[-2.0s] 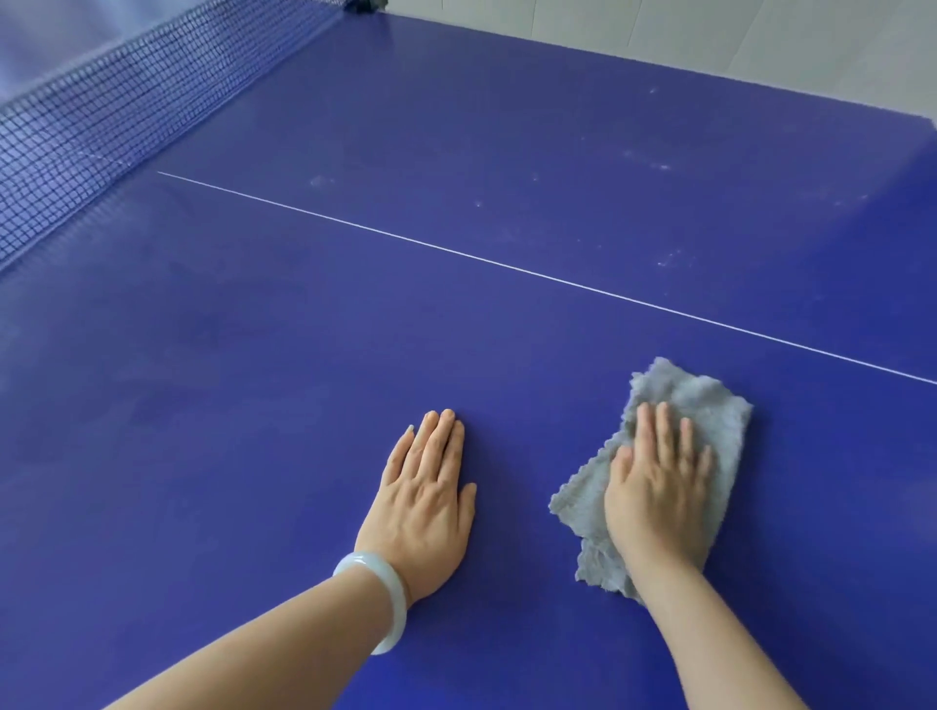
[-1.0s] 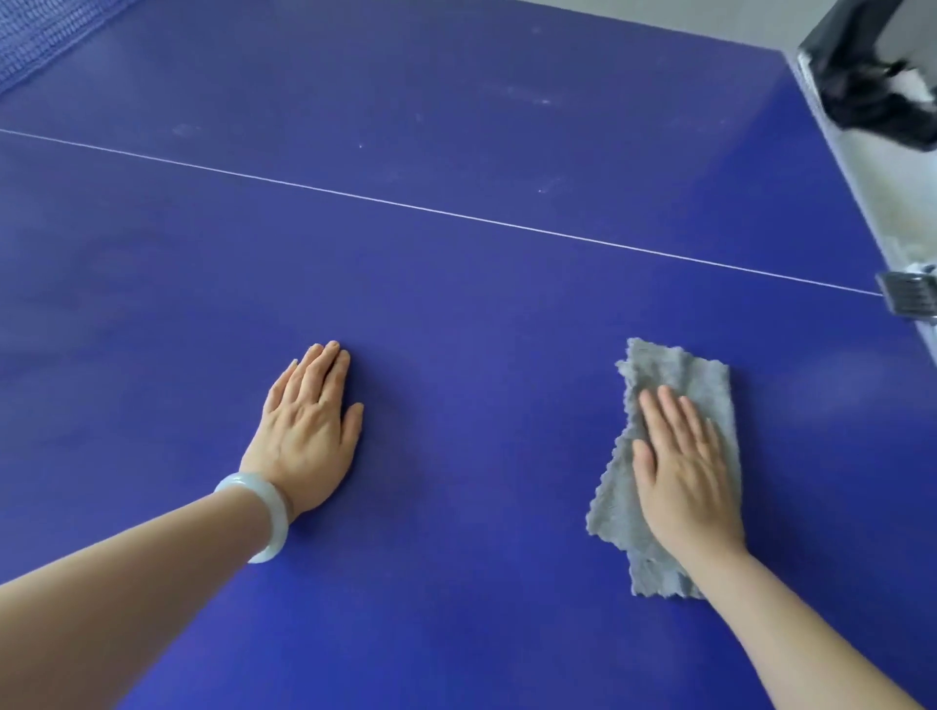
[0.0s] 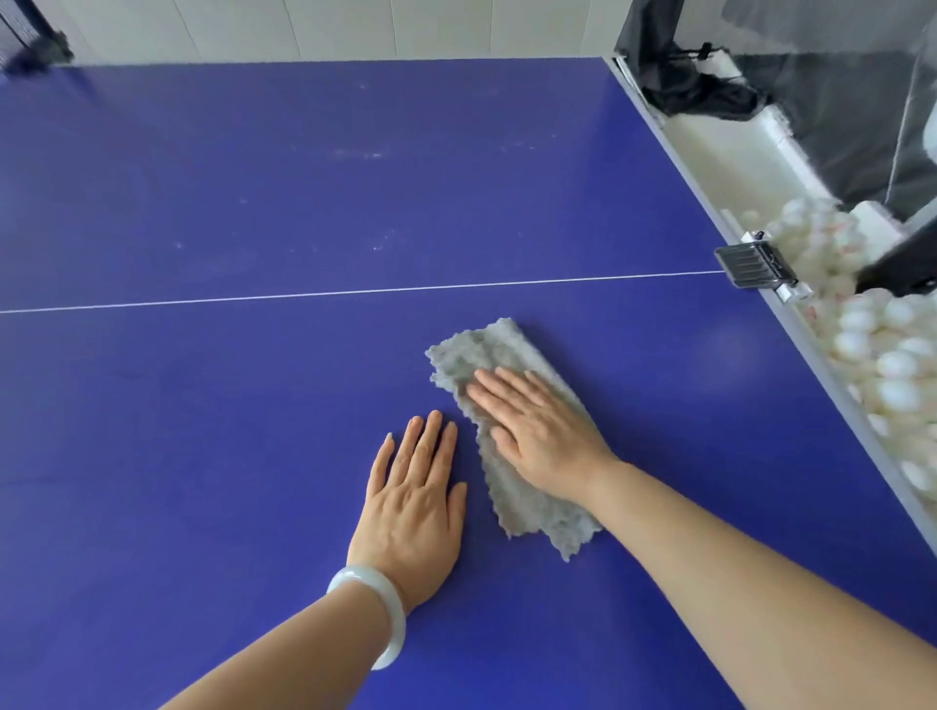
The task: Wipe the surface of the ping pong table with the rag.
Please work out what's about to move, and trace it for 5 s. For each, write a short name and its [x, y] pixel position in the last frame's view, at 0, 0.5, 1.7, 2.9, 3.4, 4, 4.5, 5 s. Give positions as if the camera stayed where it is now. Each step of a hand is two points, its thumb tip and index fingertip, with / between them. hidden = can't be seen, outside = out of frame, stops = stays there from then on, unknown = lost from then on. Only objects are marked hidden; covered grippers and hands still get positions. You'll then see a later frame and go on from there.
gray rag with scalloped edges: [524, 433] [457, 379] [740, 516] [852, 551] [918, 645] outside outside outside
left hand: [455, 480]/[447, 424] [457, 480]/[448, 422] [594, 469]/[590, 417] [604, 460]/[593, 412] [633, 600]/[604, 531] [674, 692]/[617, 580] [657, 673]/[618, 577] outside/[609, 686]
right hand: [499, 419]/[481, 375] [429, 375]/[407, 338] [708, 486]/[709, 434] [823, 511]/[860, 478] [878, 605]/[888, 547] outside outside outside

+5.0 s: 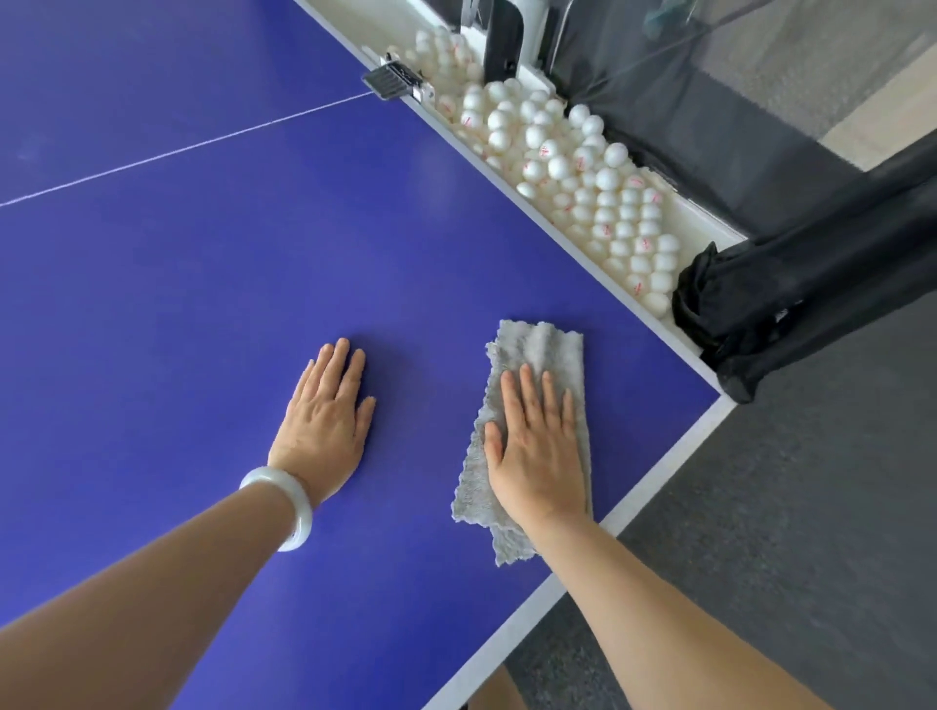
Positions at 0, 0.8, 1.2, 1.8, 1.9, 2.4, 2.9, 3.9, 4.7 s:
gray rag with scalloped edges: [530, 439] [388, 452] [463, 419] [302, 455] [292, 491] [406, 641] outside hidden hidden
left hand: [368, 391]/[353, 350] [267, 474]/[250, 425] [244, 494]/[237, 448] [150, 547]/[156, 484] [150, 547]/[155, 484] outside/[159, 670] outside unknown
right hand: [495, 420]/[515, 370] [349, 439]/[357, 384] [428, 404]/[433, 355] [258, 447]/[264, 400] [238, 490]/[243, 430] [377, 612]/[347, 595] outside unknown

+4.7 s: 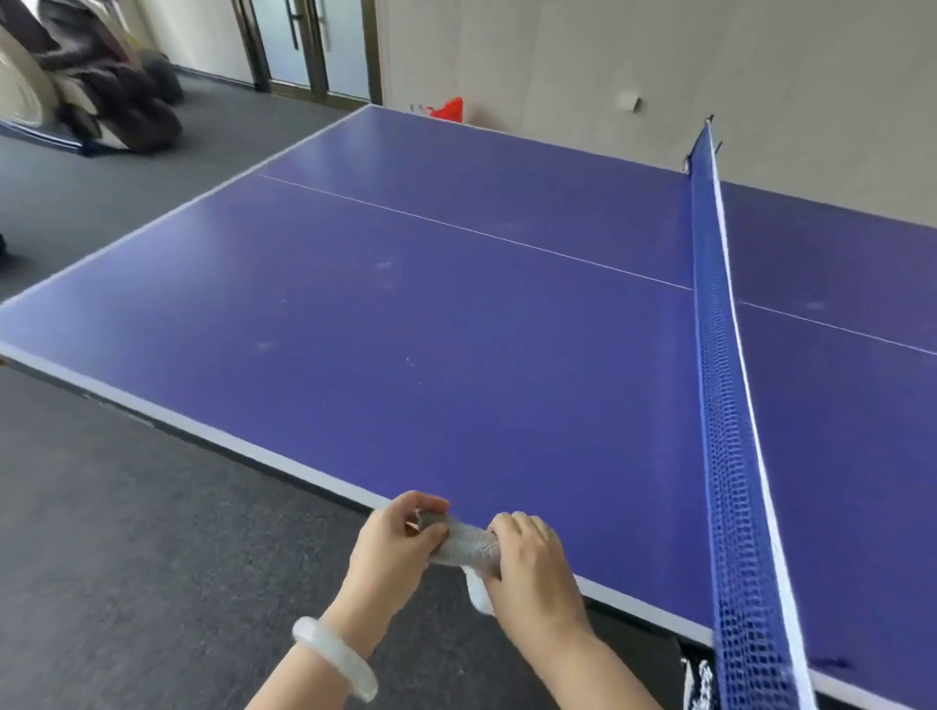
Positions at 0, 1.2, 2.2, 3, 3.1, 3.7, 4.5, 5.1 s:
gray rag with scalloped edges: [468, 553] [629, 508] [599, 483] [693, 461] [653, 431] [602, 400] [678, 370] [675, 326]
left hand: [439, 527]/[452, 512] [564, 419]/[576, 399] [565, 416]/[572, 403] [537, 361]/[537, 344] [537, 361]/[536, 345] [535, 363]/[535, 348] [535, 314]/[527, 300] [536, 312]/[529, 299]
right hand: [475, 548]/[486, 537] [643, 467]/[649, 450] [583, 442]/[610, 426] [694, 419]/[725, 408] [649, 394]/[681, 385] [591, 365]/[607, 348] [670, 338]/[693, 326] [665, 301]/[682, 287]

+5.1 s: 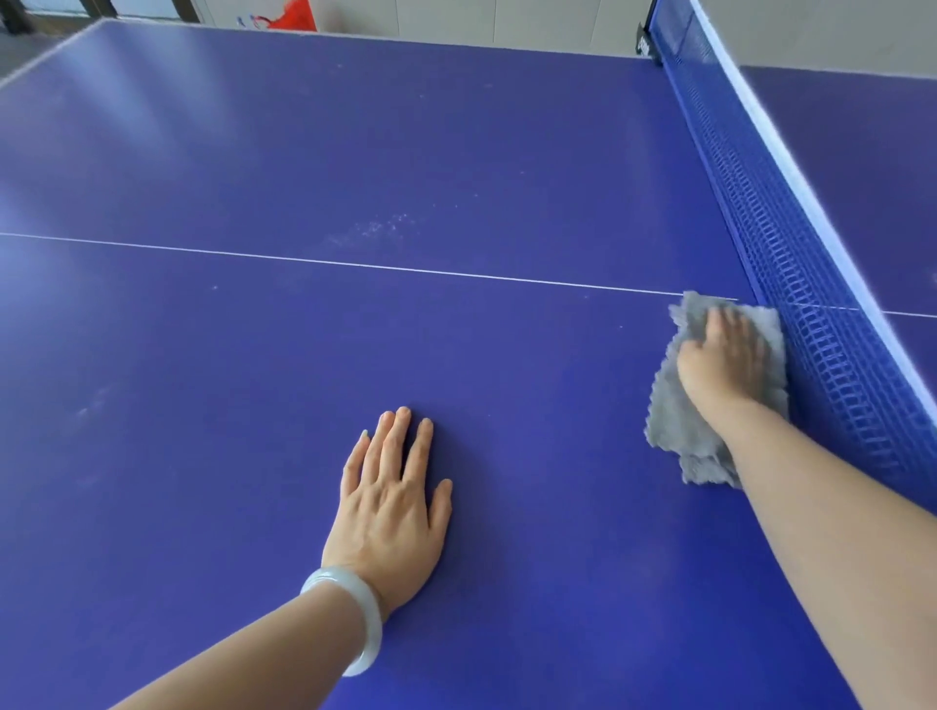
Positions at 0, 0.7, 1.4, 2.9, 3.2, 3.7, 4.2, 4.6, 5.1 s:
gray rag with scalloped edges: [717, 388] [567, 394] [672, 540] outside [771, 552] [541, 635] [550, 369] [494, 472] [465, 564]
left hand: [442, 477]/[423, 421] [440, 478]/[419, 423] [441, 478]/[420, 421] [435, 477]/[416, 420] [439, 476]/[418, 418] [388, 469]/[396, 423] [342, 468]/[341, 418] [320, 466]/[325, 406] [312, 466]/[324, 405]
right hand: [692, 341]/[714, 303] [524, 346]/[528, 302] [606, 495]/[582, 437] [541, 700]/[525, 602] [737, 474]/[773, 434] [477, 561]/[492, 491] [518, 321]/[542, 289] [438, 462]/[403, 422] [385, 549]/[366, 487]

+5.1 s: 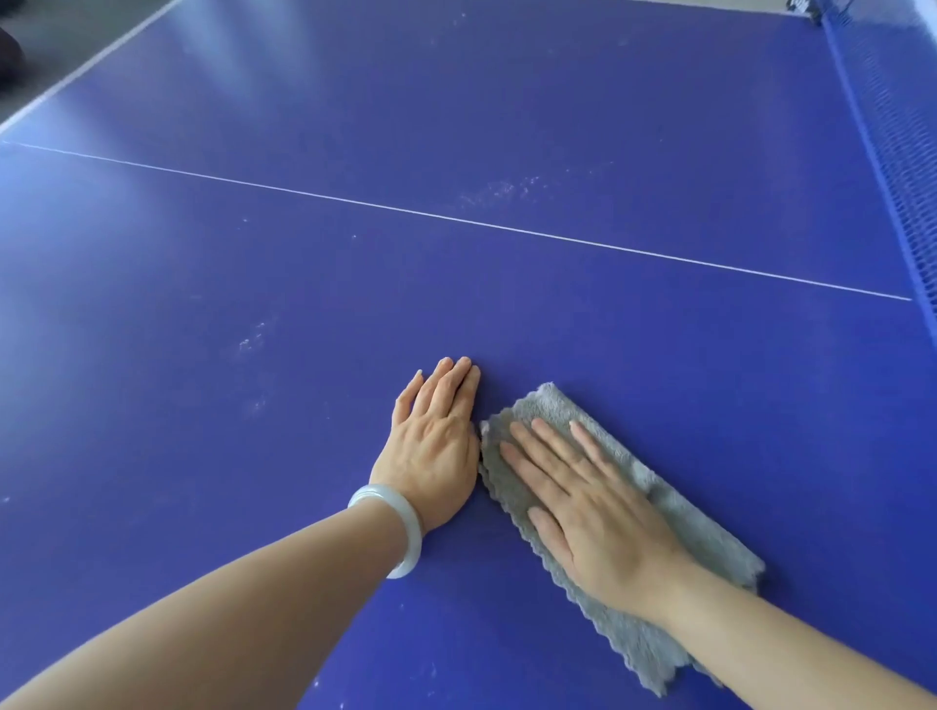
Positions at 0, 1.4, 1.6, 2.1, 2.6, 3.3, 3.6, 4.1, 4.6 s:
gray rag with scalloped edges: [615, 534] [680, 539] [677, 534] outside outside outside outside outside outside
left hand: [463, 419]/[469, 362] [463, 416]/[466, 367] [453, 445]/[454, 411] [424, 544]/[420, 468] [419, 538]/[420, 470] [419, 537]/[419, 469] [419, 537]/[420, 470] outside/[336, 695] outside
right hand: [531, 508]/[510, 446] [626, 470]/[642, 409] [626, 468]/[638, 411] [487, 684]/[499, 591] outside/[438, 653] outside/[623, 629] outside/[610, 672] outside outside

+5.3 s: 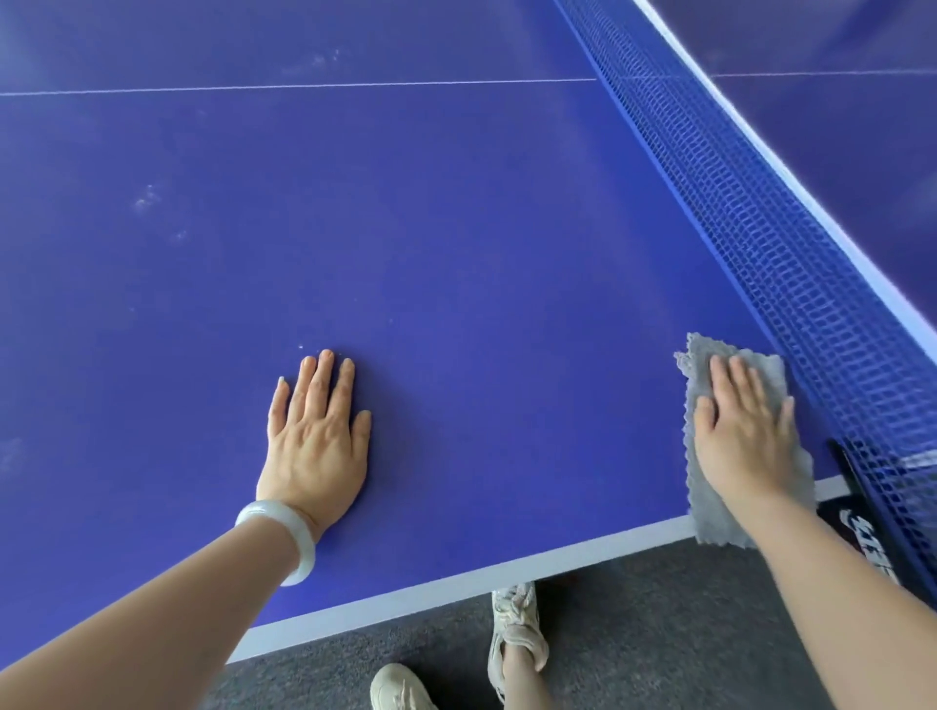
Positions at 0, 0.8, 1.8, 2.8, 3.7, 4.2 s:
gray rag with scalloped edges: [744, 442] [669, 418] [291, 512] [234, 358] [394, 432] [237, 316]
left hand: [358, 410]/[342, 363] [361, 410]/[342, 363] [166, 438]/[154, 391] [262, 315]/[244, 274] [442, 396]/[436, 344] [273, 277]/[261, 241]
right hand: [719, 391]/[736, 356] [647, 367]/[680, 337] [250, 432]/[285, 372] [470, 282]/[500, 254] [470, 280]/[500, 253] [460, 279]/[495, 255]

